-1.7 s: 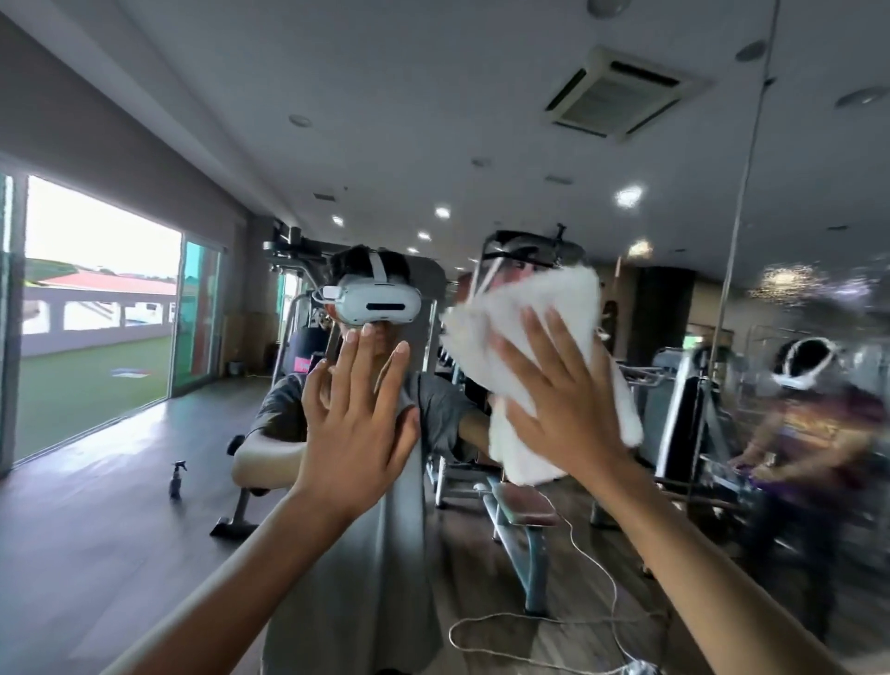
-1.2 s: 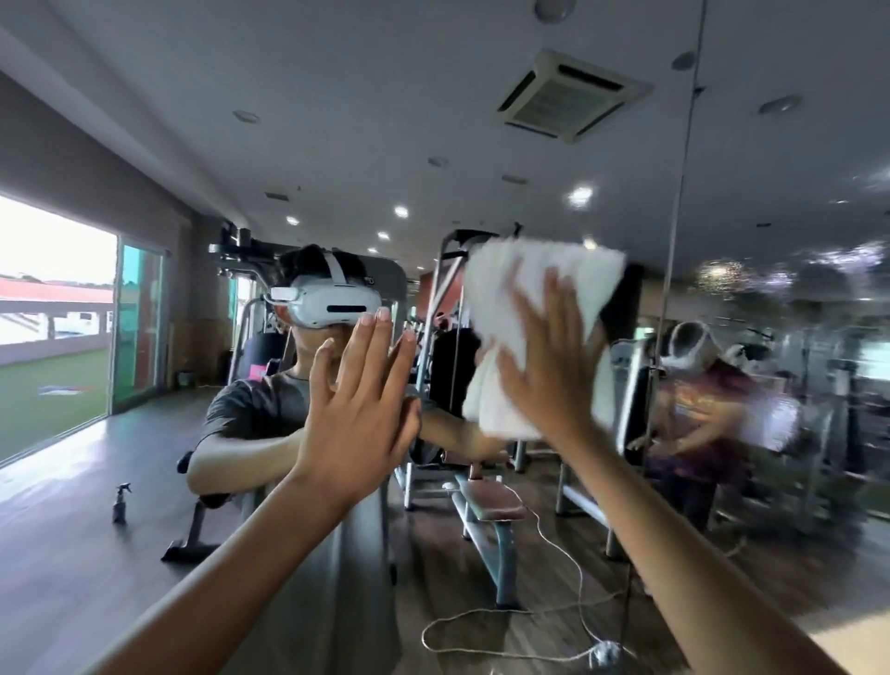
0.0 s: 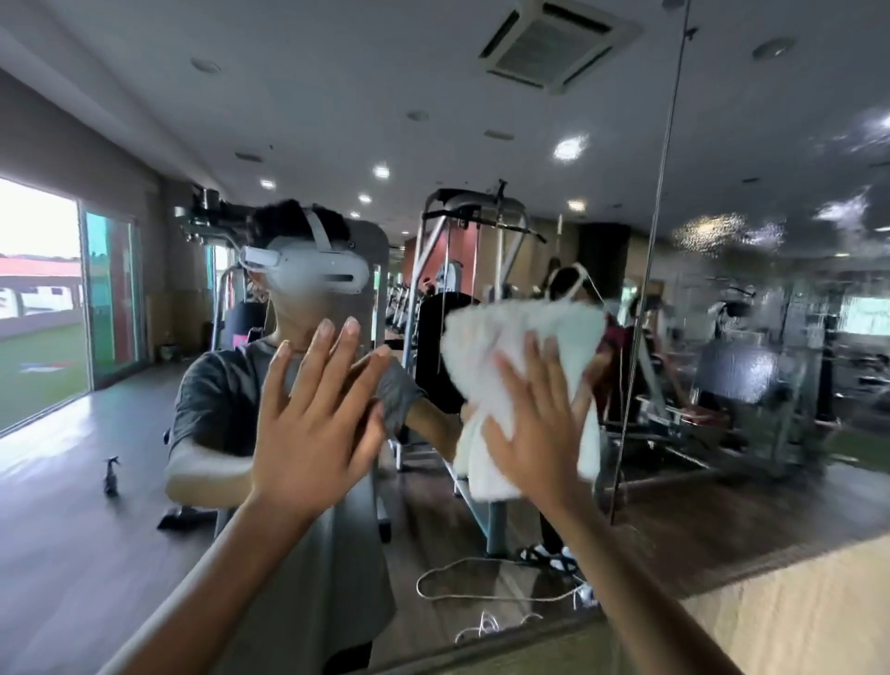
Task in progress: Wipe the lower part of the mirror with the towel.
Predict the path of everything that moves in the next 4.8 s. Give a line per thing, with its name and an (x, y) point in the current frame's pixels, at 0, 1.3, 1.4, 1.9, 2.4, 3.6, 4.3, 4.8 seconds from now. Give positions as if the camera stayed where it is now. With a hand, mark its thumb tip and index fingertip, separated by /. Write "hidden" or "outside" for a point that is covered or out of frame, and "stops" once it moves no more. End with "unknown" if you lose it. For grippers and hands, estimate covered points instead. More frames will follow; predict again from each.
white towel: (526, 390) (403, 470) (464, 478) (319, 452) (270, 320) outside outside outside
left hand: (372, 396)/(374, 340) (265, 465)/(252, 405) (240, 468)/(226, 409) (195, 488)/(160, 427) (44, 480)/outside outside outside outside
right hand: (485, 409)/(500, 347) (366, 508)/(357, 443) (423, 508)/(424, 443) (274, 488)/(272, 418) (187, 332)/(220, 251) outside outside outside

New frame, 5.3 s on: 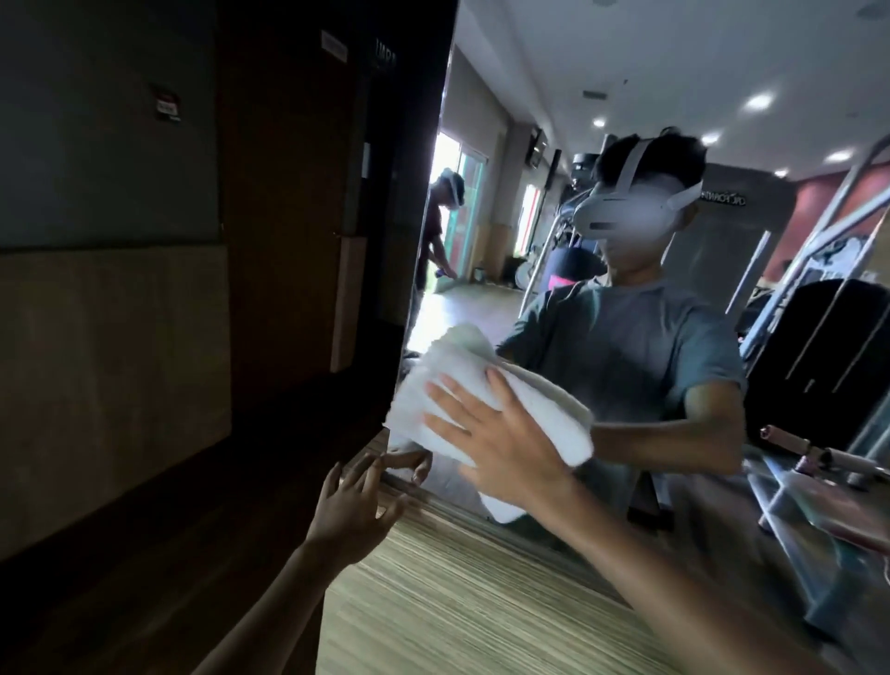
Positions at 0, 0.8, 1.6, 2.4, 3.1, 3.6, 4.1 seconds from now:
white towel: (489, 425) (550, 431) (658, 412) (843, 559) outside outside outside
left hand: (409, 497)/(381, 457) (415, 504)/(379, 470) (485, 501)/(417, 482) (741, 589)/(658, 532) (855, 639)/(789, 567) outside outside
right hand: (459, 451)/(429, 400) (517, 461)/(486, 402) (597, 421)/(609, 366) (782, 566)/(785, 509) outside outside outside

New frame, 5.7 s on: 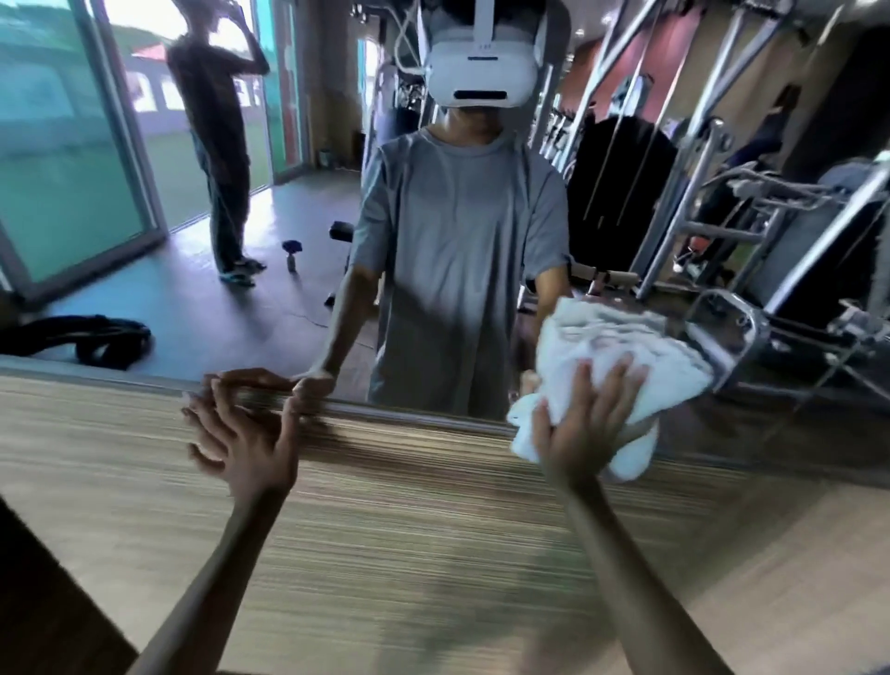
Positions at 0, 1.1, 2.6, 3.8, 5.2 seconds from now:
white towel: (606, 383) outside (409, 368) (647, 343) outside
left hand: (295, 400)/(212, 386) outside (142, 390)/(112, 338) (454, 360)/(436, 303) outside
right hand: (550, 390)/(596, 355) outside (371, 394)/(379, 355) (629, 359)/(660, 311) outside

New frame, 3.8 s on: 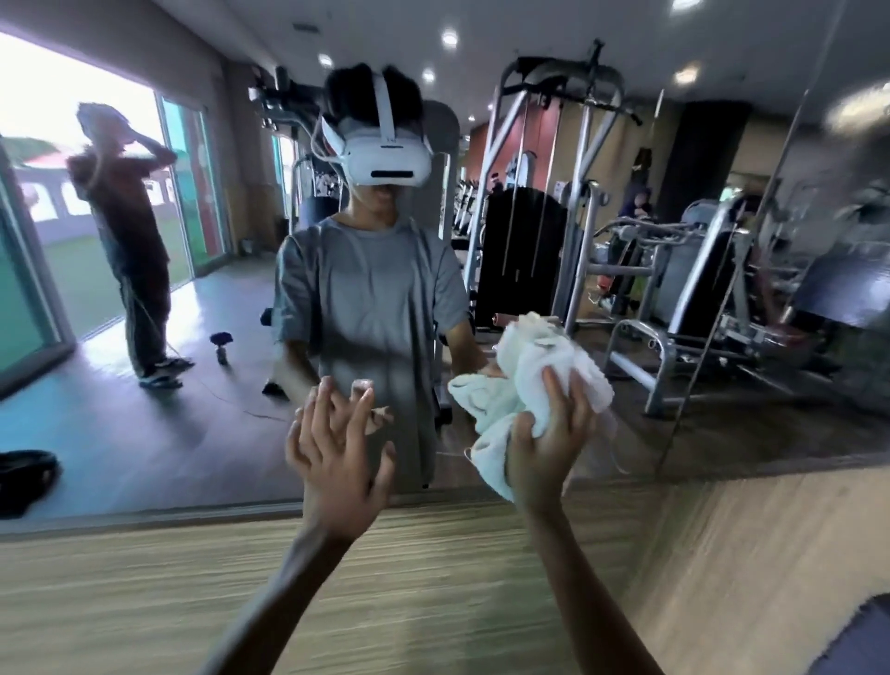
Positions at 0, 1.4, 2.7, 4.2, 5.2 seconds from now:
white towel: (542, 397) (29, 4) outside outside (708, 280)
left hand: (387, 441)/(364, 392) outside (147, 147)/(104, 64) outside (454, 354)/(479, 319)
right hand: (531, 413)/(547, 368) outside outside outside (687, 256)/(738, 240)

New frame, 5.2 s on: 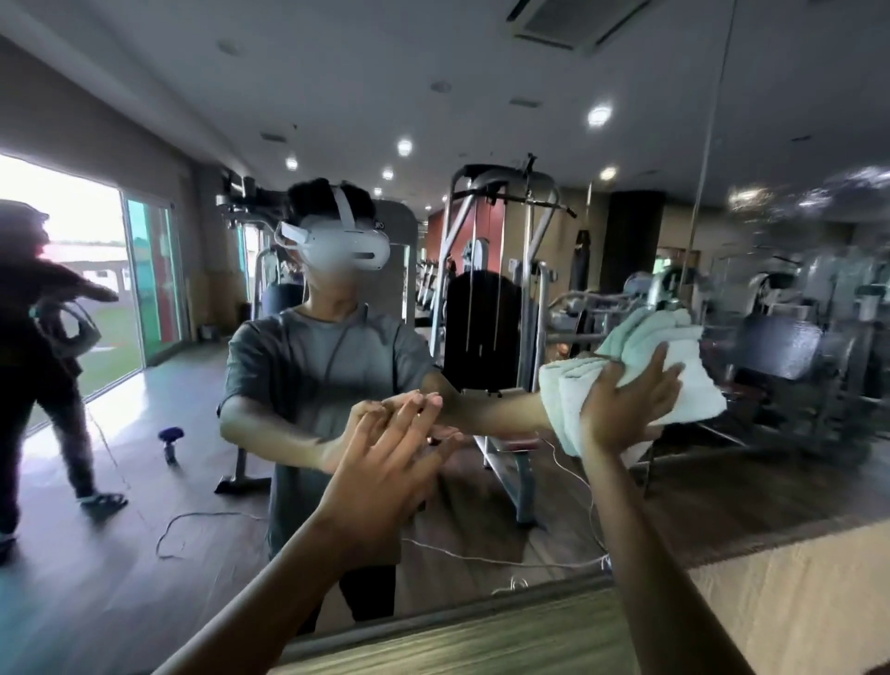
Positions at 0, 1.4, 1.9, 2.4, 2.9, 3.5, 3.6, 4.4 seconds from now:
white towel: (642, 383) (92, 512) (257, 522) (400, 531) outside (315, 640) outside outside
left hand: (417, 473)/(440, 432) outside (407, 555)/(411, 494) (269, 614)/(255, 554) outside outside/(206, 666) outside/(321, 670) outside
right hand: (621, 363)/(662, 345) (65, 564)/outside unknown

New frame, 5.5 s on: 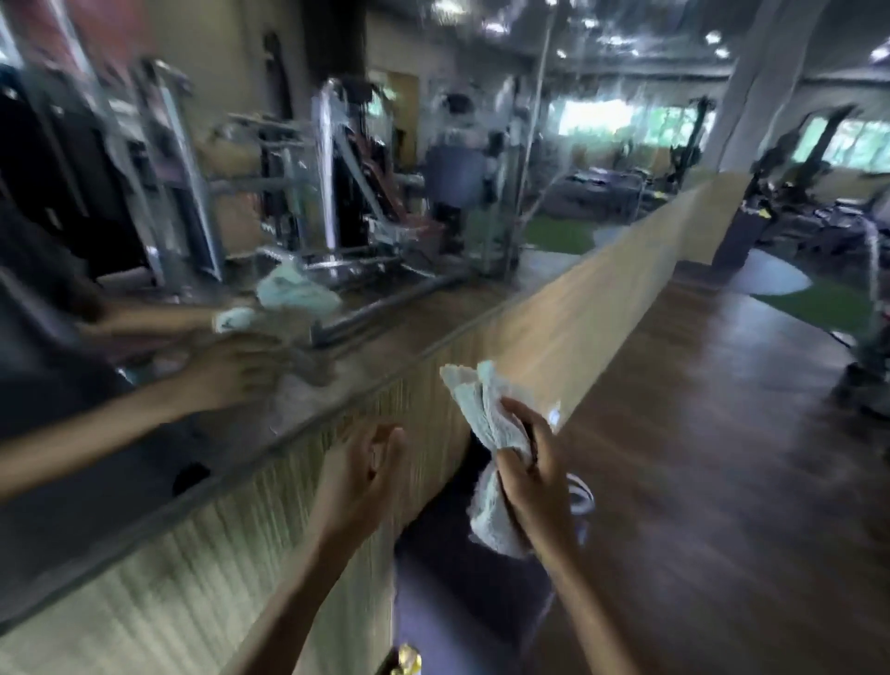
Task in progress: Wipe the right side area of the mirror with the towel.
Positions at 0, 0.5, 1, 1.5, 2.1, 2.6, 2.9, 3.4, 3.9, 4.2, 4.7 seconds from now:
white towel: (498, 452) outside outside outside outside outside outside outside outside outside outside
left hand: (399, 431)/(409, 431) outside outside outside outside outside outside outside outside outside outside
right hand: (505, 448)/(496, 401) outside outside outside outside outside outside outside outside outside outside

